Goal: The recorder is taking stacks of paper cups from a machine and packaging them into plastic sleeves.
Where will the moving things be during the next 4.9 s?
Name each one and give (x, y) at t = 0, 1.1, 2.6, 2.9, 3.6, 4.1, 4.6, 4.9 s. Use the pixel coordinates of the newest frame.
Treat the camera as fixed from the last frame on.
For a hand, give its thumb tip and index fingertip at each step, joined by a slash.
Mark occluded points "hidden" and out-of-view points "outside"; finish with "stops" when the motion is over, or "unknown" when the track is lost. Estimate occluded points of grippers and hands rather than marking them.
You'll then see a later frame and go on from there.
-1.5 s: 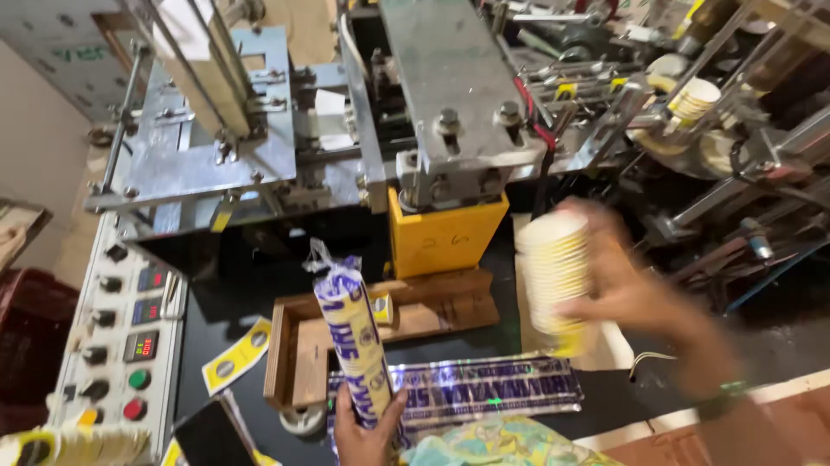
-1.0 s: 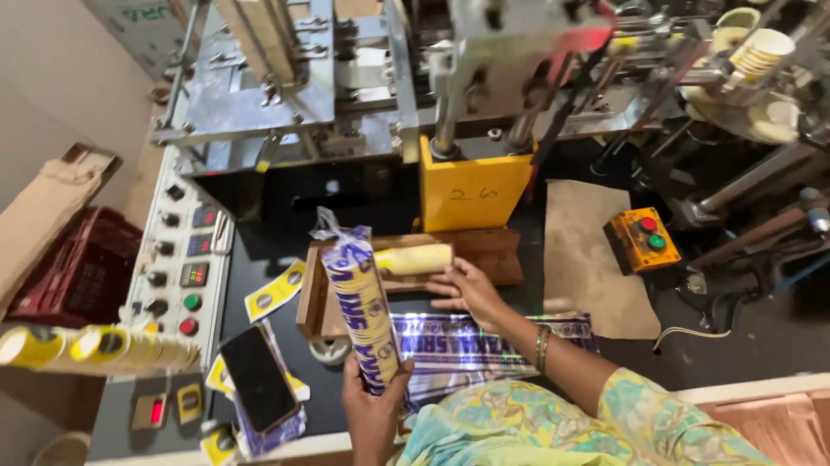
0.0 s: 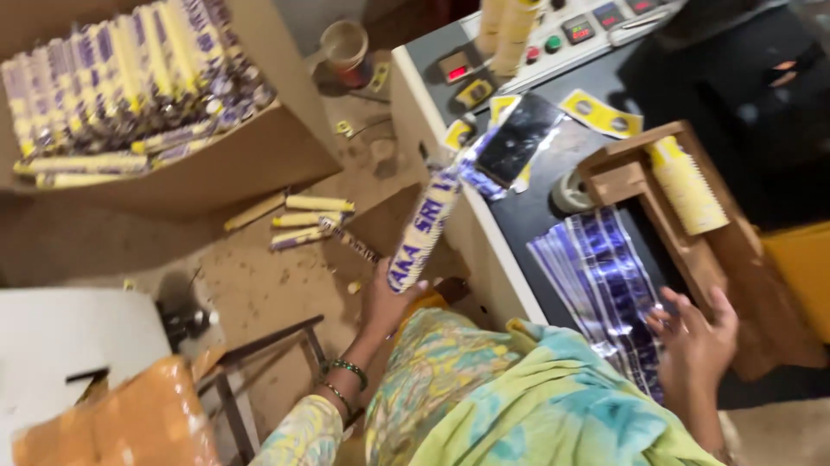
purple-printed sleeve filled with cups: (421, 233) (275, 219) (275, 219) (275, 219) (275, 219) hidden hidden hidden
empty purple-printed plastic sleeve: (620, 291) (620, 291) (620, 291) (647, 308) (712, 352) (689, 373) (703, 365) (721, 371)
left hand: (425, 284)/(399, 263) (424, 277)/(421, 274) (526, 273)/(523, 271) (619, 321)/(633, 312) (747, 318)/(729, 311) (644, 296)/(636, 286) (704, 259)/(718, 248) (794, 280)/(828, 272)
right hand: (682, 302)/(714, 289) (663, 367)/(672, 358) (636, 344)/(637, 340) (673, 337)/(684, 343) (753, 403)/(768, 396) outside outside outside

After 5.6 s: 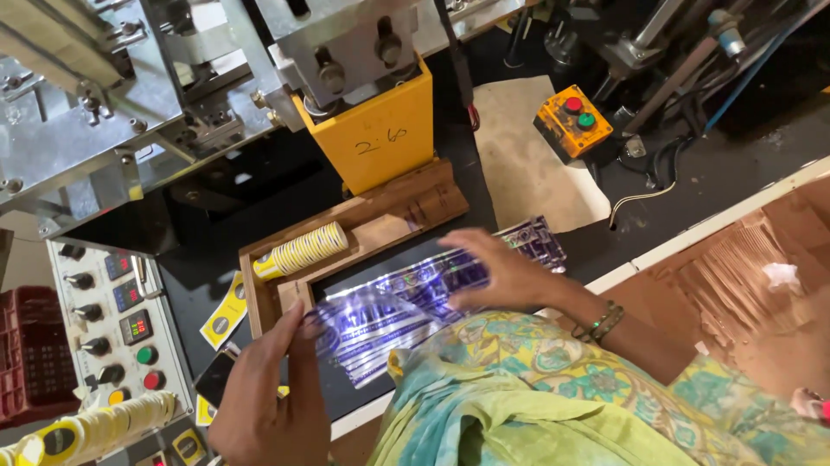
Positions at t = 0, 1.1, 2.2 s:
empty purple-printed plastic sleeve: (383, 315) (357, 356) (453, 268)
left hand: (305, 327)/(294, 300) (282, 382)/(296, 376) (435, 310)/(416, 319)
right hand: (453, 292)/(450, 240) (412, 336)/(397, 318) (433, 292)/(439, 290)

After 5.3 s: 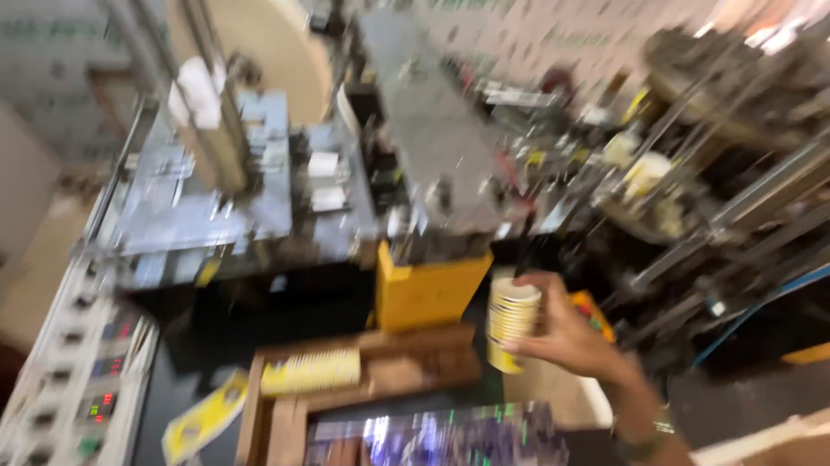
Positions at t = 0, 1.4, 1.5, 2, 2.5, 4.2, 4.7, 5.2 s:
stack of yellow paper cups: (511, 324) (380, 335) stops
empty purple-printed plastic sleeve: (434, 438) (441, 430) (436, 441) (456, 434) (488, 392) stops
left hand: (359, 455)/(358, 452) (372, 416)/(369, 412) (374, 421)/(367, 413) (370, 423)/(368, 418) (363, 413)/(362, 408) (198, 143)/(196, 140) (226, 126)/(166, 101) (241, 130)/(178, 98)
right hand: (510, 350)/(517, 287) (388, 365)/(378, 341) (402, 454)/(376, 417) outside outside unknown

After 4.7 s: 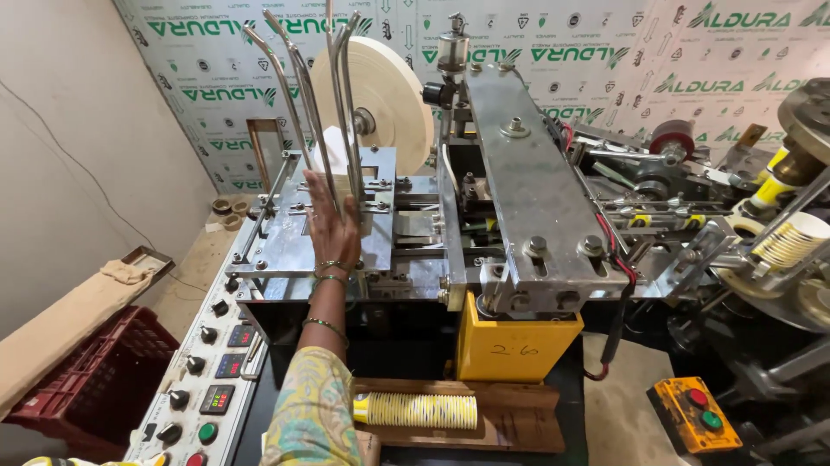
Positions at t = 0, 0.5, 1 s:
left hand: (348, 196)/(308, 171) (360, 200)/(318, 171) (405, 308)/(399, 309)

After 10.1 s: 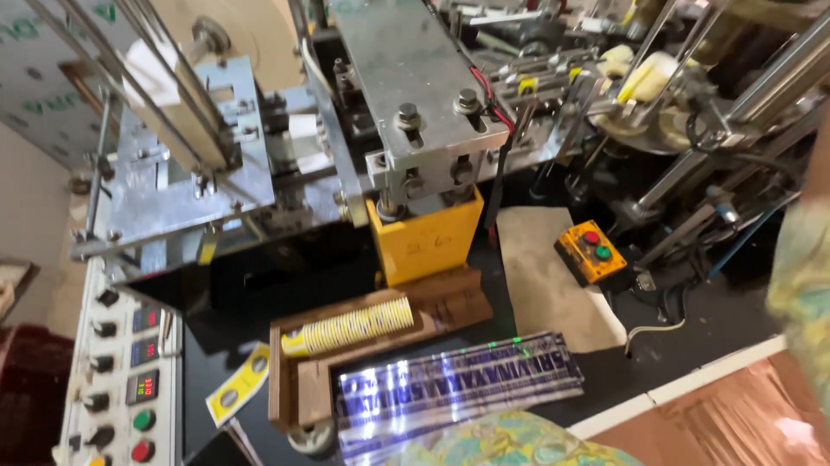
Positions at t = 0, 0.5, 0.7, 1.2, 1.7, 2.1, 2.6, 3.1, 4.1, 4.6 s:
stack of yellow paper cups: (331, 333) (331, 333) (331, 333) (331, 333) (331, 333) (331, 333) (331, 333) (331, 333) (430, 345) (399, 389)
stack of yellow paper cups: (390, 316) (390, 316) (390, 316) (390, 316) (390, 316) (390, 316) (390, 316) (390, 316) outside outside
stack of yellow paper cups: (542, 193) (431, 330) (426, 329) (424, 339) (428, 337) (423, 337) (424, 338) (419, 340) outside outside
empty purple-printed plastic sleeve: (454, 378) (454, 378) (454, 378) (423, 412) (462, 417) (463, 416) (463, 421) (398, 413) (394, 381) (379, 415)
single yellow paper cup: hidden hidden hidden hidden hidden (470, 322) (459, 325) (485, 334) (507, 350) (507, 350)
left hand: (468, 380)/(465, 360) (501, 358)/(496, 339) outside (416, 423)/(408, 407) (439, 394)/(439, 382) (442, 393)/(437, 386) (443, 385)/(441, 379) (364, 387)/(361, 387) (372, 364)/(368, 351) (366, 349)/(364, 324)
right hand: outside (454, 331)/(453, 323) (455, 324)/(442, 326) (459, 330)/(456, 324) (452, 344)/(453, 336) (481, 331)/(486, 316) (465, 335)/(470, 319) (478, 336)/(476, 319) (435, 352)/(416, 293) (419, 409)/(383, 330)

